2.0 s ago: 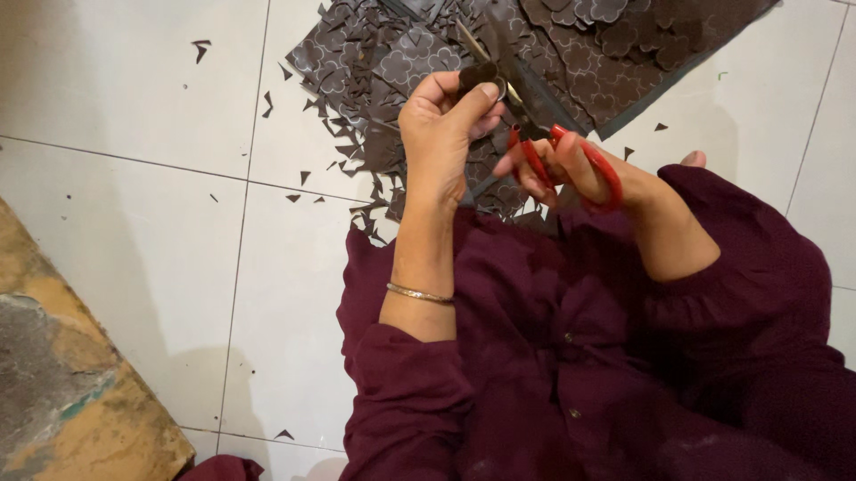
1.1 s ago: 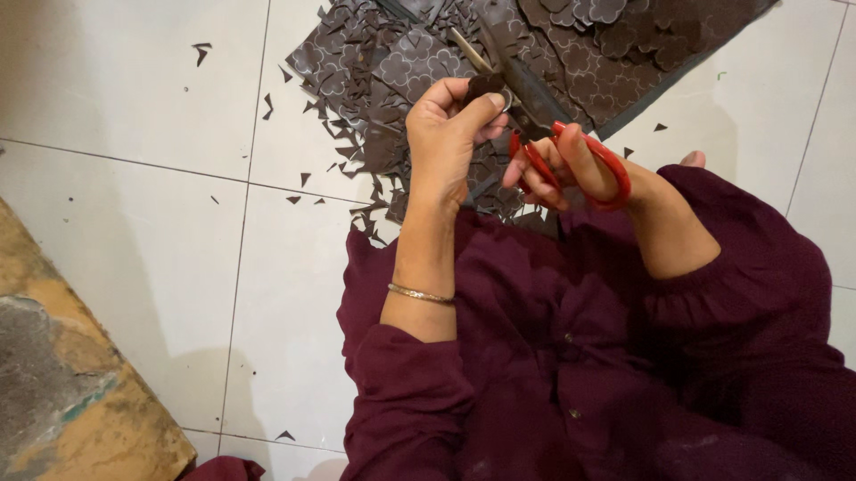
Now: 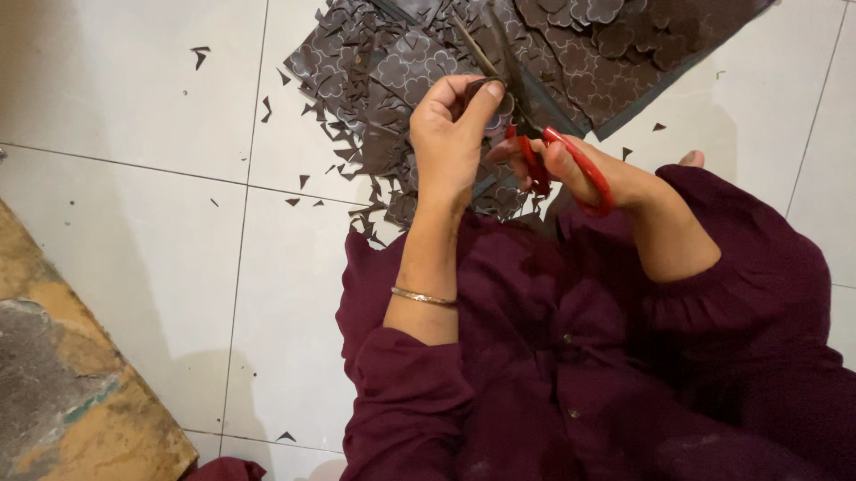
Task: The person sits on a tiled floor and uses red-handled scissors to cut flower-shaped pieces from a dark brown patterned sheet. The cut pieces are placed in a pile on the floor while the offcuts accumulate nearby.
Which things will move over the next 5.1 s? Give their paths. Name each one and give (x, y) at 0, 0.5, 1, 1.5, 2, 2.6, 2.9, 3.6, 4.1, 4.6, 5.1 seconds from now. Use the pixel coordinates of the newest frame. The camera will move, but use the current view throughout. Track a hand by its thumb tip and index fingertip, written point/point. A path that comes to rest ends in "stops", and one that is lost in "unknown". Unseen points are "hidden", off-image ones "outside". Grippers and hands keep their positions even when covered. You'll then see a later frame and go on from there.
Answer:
red-handled scissors: (528, 126) (531, 123) (545, 108) (537, 120) (536, 122) (534, 125) (537, 125) (533, 115) (530, 115) (530, 121) (519, 132)
brown flower-shaped piece: (488, 99) (484, 96) (469, 95) (480, 81) (481, 78) (484, 81) (482, 82) (468, 76) (466, 78) (439, 74) (437, 73)
left hand: (494, 85)/(492, 84) (492, 84)/(492, 80) (488, 101)/(473, 76) (489, 91)/(483, 83) (492, 90)/(486, 80) (492, 92)/(490, 82) (493, 92)/(489, 81) (475, 80)/(470, 84) (480, 87)/(466, 88) (455, 75)/(436, 56) (454, 78)/(432, 63)
right hand: (550, 146)/(492, 159) (568, 135)/(525, 178) (541, 141)/(530, 138) (551, 151)/(517, 154) (563, 146)/(514, 163) (567, 137)/(501, 165) (585, 140)/(516, 175) (521, 175)/(524, 135) (527, 194)/(514, 126) (531, 180)/(516, 150) (533, 185)/(511, 169)

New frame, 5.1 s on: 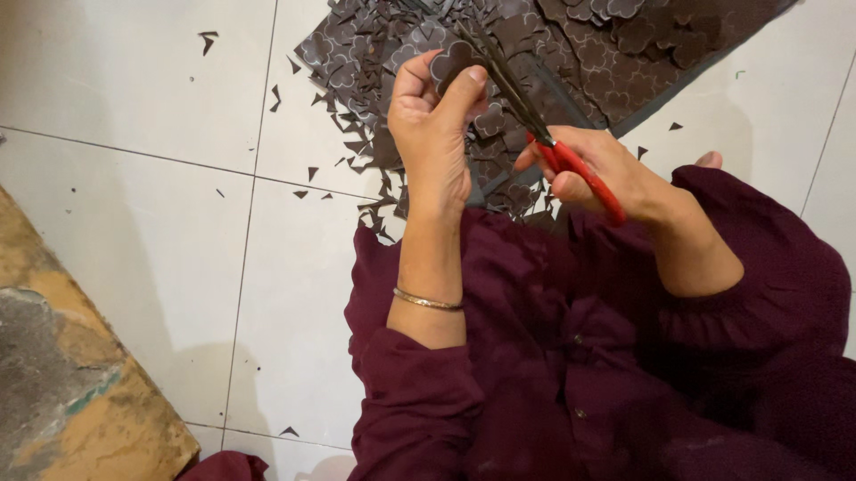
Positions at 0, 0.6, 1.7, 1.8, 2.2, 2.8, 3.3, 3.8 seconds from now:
red-handled scissors: (539, 130) (539, 131) (604, 91) (700, 37) (731, 20) (637, 40) (630, 53) (655, 56)
brown flower-shaped piece: (456, 67) (459, 66) (577, 114) hidden hidden hidden hidden hidden
brown flower-patterned piece: hidden hidden hidden hidden (480, 93) (519, 60) (531, 55) (538, 71)
left hand: (474, 72)/(451, 56) (477, 70)/(451, 55) (512, 112)/(506, 117) (494, 111)/(488, 104) (485, 135)/(491, 95) (505, 78)/(499, 58) (519, 84)/(538, 64) (549, 81)/(548, 54)
right hand: (553, 185)/(528, 167) (549, 183)/(547, 173) (587, 116)/(596, 117) (653, 41)/(654, 30) (684, 33)/(680, 18) (609, 64)/(587, 73) (620, 74)/(581, 75) (602, 83)/(591, 82)

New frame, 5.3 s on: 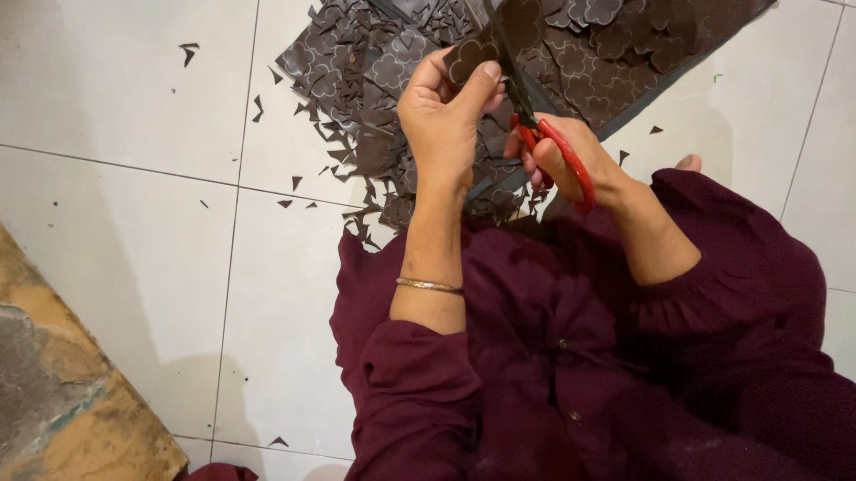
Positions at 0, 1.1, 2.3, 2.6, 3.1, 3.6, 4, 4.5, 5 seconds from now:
brown flower-patterned piece: (472, 59) (469, 59) (455, 58) (470, 59) (475, 63) (470, 62) (462, 63) (451, 63) (470, 72)
left hand: (490, 65)/(479, 54) (486, 69)/(476, 55) (465, 68)/(454, 59) (481, 70)/(469, 65) (485, 73)/(473, 69) (475, 72)/(468, 66) (471, 75)/(466, 65) (461, 74)/(457, 67) (468, 73)/(474, 75)
right hand: (537, 136)/(514, 151) (556, 138)/(548, 160) (520, 165)/(507, 141) (529, 157)/(505, 137) (538, 140)/(517, 153) (554, 149)/(537, 162) (561, 147)/(542, 167) (553, 143)/(549, 169) (541, 164)/(524, 149)

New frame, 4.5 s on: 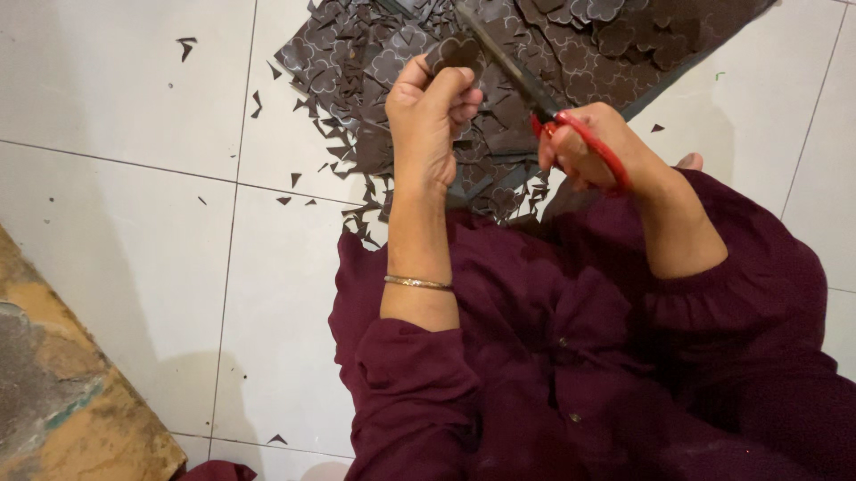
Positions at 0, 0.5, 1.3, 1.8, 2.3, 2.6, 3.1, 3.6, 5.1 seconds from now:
red-handled scissors: (546, 111) (545, 117) (539, 115) (541, 115) (562, 100) (552, 115) (552, 115) (552, 114) (532, 106)
brown flower-patterned piece: (453, 57) (473, 67) (473, 63) (471, 60) (467, 66) (483, 64) (481, 66) (478, 62) (470, 48)
left hand: (464, 69)/(460, 62) (471, 68)/(476, 70) (484, 64)/(483, 64) (484, 63)/(483, 64) (482, 68)/(474, 59) (496, 71)/(493, 74) (494, 73)/(491, 78) (488, 68)/(484, 76) (474, 60)/(460, 51)
right hand: (556, 139)/(551, 167) (544, 159)/(526, 145) (564, 148)/(532, 161) (569, 148)/(549, 167) (562, 135)/(540, 131) (548, 157)/(529, 142) (562, 147)/(547, 163) (575, 149)/(562, 164) (530, 137)/(507, 133)

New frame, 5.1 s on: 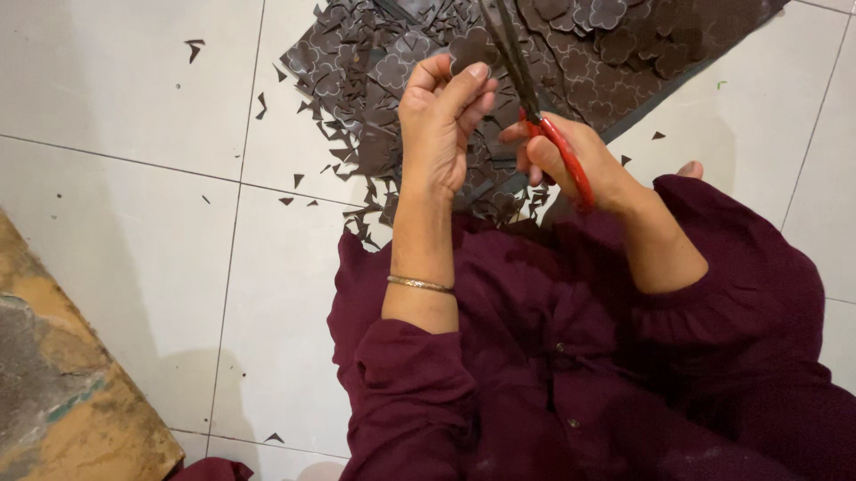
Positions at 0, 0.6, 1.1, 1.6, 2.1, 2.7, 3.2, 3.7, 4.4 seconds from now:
red-handled scissors: (532, 112) (528, 119) (527, 119) (528, 122) (532, 121) (559, 101) (563, 103) (588, 143) (594, 149)
brown flower-patterned piece: (472, 55) (473, 56) (482, 63) (484, 65) (481, 62) (490, 74) (494, 94) (513, 130) (513, 136)
left hand: (476, 67)/(462, 58) (483, 69)/(465, 61) (493, 75)/(477, 68) (497, 76)/(480, 71) (490, 75)/(478, 67) (483, 85)/(485, 68) (484, 96)/(495, 74) (509, 141)/(513, 120) (513, 146)/(516, 132)
right hand: (531, 143)/(508, 138) (520, 152)/(501, 138) (532, 157)/(505, 146) (531, 143)/(513, 159) (550, 145)/(520, 165) (550, 137)/(534, 128) (562, 146)/(545, 135) (614, 185)/(579, 177) (617, 184)/(586, 185)

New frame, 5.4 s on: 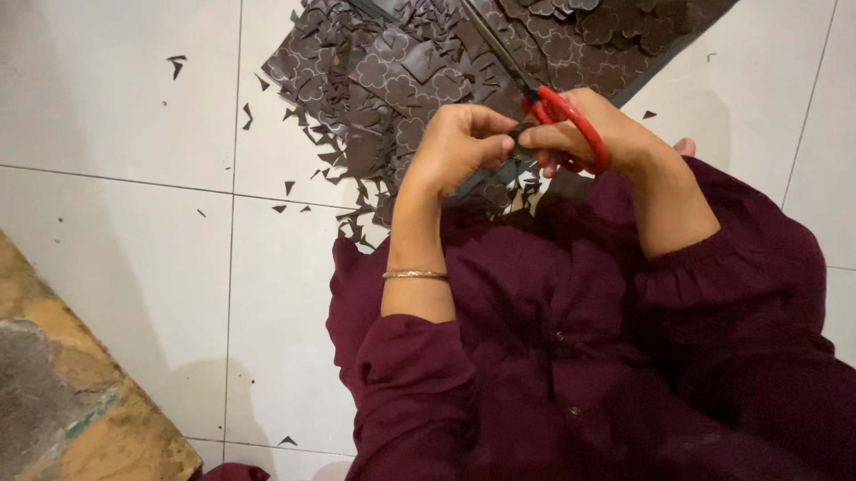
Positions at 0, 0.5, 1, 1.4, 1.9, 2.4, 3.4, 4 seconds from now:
red-handled scissors: (534, 94) (690, 19) (578, 32) (597, 32) (544, 73) (522, 110) (526, 102) (533, 102)
brown flower-patterned strip: hidden (409, 99) (511, 89) (517, 95) (452, 33) (485, 21) (486, 30) (480, 31)
left hand: (506, 139)/(509, 125) (430, 129)/(420, 92) (491, 84)/(492, 67) (506, 100)/(515, 95) (444, 46)/(435, 40) (480, 48)/(469, 38) (484, 52)/(476, 40) (480, 50)/(471, 35)
right hand: (526, 138)/(542, 152) (636, 16)/(628, 21) (532, 90)/(536, 73) (533, 90)/(547, 65) (525, 99)/(518, 94) (504, 146)/(498, 119) (525, 131)/(516, 141) (530, 123)/(530, 144)

